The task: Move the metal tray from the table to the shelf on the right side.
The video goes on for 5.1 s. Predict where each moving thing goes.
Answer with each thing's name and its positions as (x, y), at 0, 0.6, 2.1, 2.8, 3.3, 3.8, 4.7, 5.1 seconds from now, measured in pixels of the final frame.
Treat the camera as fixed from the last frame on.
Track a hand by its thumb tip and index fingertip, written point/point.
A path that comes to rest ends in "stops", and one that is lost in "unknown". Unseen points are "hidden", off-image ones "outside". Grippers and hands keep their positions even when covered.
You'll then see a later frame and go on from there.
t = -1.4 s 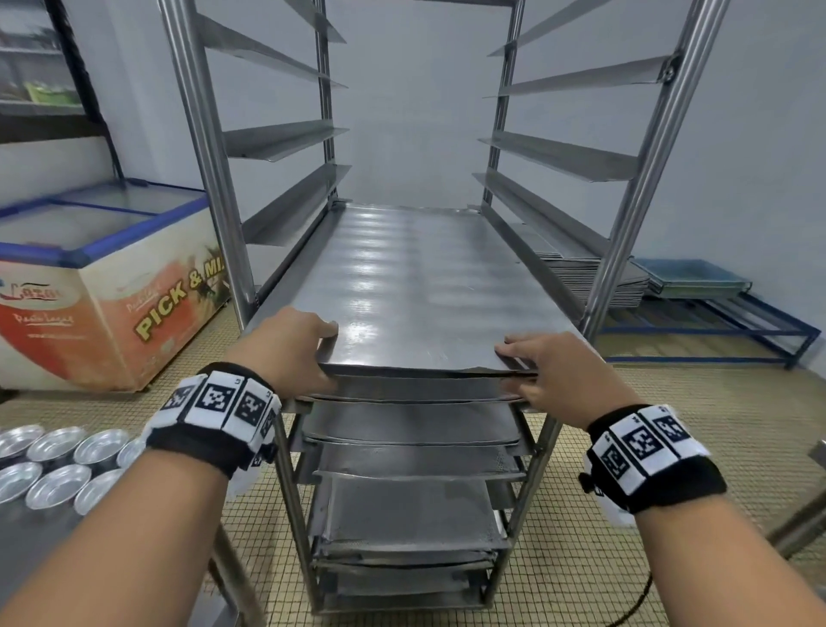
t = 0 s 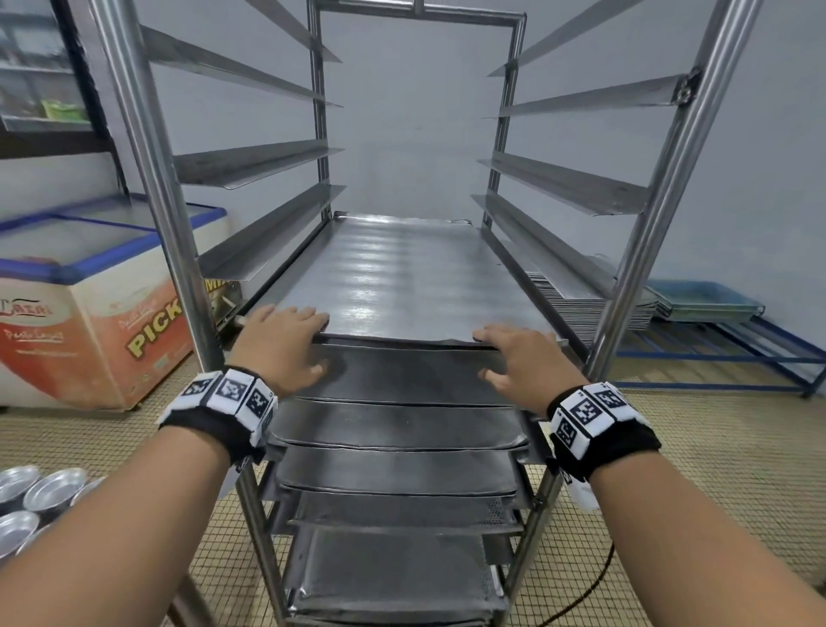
flat metal baking tray: (403, 278) (403, 277) (412, 230) (412, 210) (408, 198) (409, 191) (408, 177) (412, 174)
tall steel tray rack trolley: (404, 330) (404, 330) (411, 260) (411, 235) (407, 221) (409, 210) (409, 193) (412, 189)
left hand: (329, 362)/(328, 321) (201, 231)/(174, 218) (263, 192)/(254, 204) (303, 175)/(292, 183) (317, 169)/(309, 175) (330, 164)/(323, 169) (345, 159)/(339, 163) (353, 158)/(349, 160)
right hand: (478, 368)/(473, 332) (641, 256)/(669, 247) (558, 208)/(568, 214) (532, 192)/(539, 196) (516, 185)/(523, 189) (505, 179)/(512, 182) (484, 171)/(488, 173) (483, 169)/(486, 170)

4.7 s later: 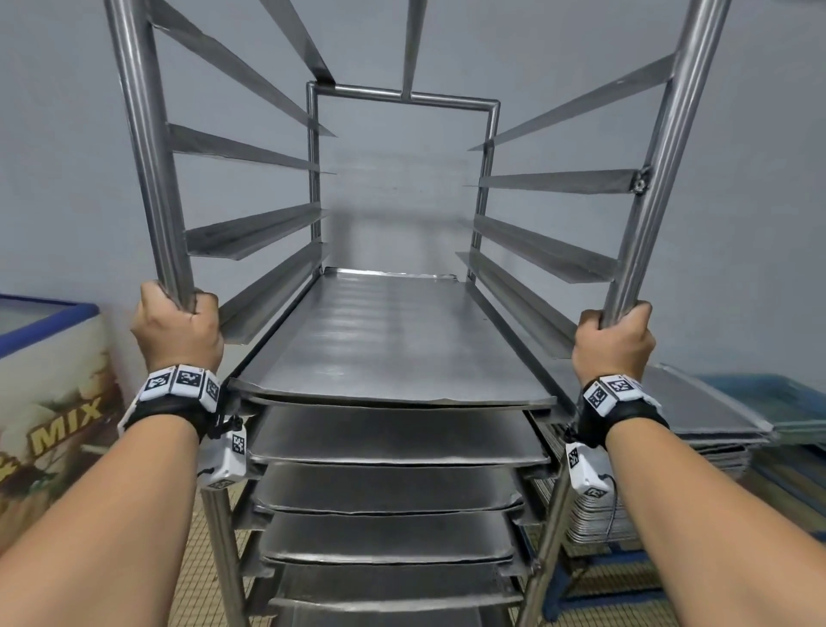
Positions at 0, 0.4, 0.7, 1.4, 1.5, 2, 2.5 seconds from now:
flat metal baking tray: (392, 336) (399, 307) (409, 293) (420, 268) (419, 266) (420, 255) (430, 250)
tall steel tray rack trolley: (394, 375) (399, 337) (410, 319) (421, 288) (420, 286) (421, 272) (431, 266)
left hand: (192, 294)/(177, 304) (244, 270)/(232, 277) (274, 260)/(265, 269) (316, 243)/(309, 249) (319, 241)/(313, 247) (334, 234)/(329, 238) (353, 232)/(346, 235)
right hand: (603, 314)/(616, 320) (574, 292)/(583, 297) (562, 279)/(570, 283) (536, 259)/(542, 260) (533, 256)/(539, 258) (522, 246)/(527, 249) (520, 242)/(524, 245)

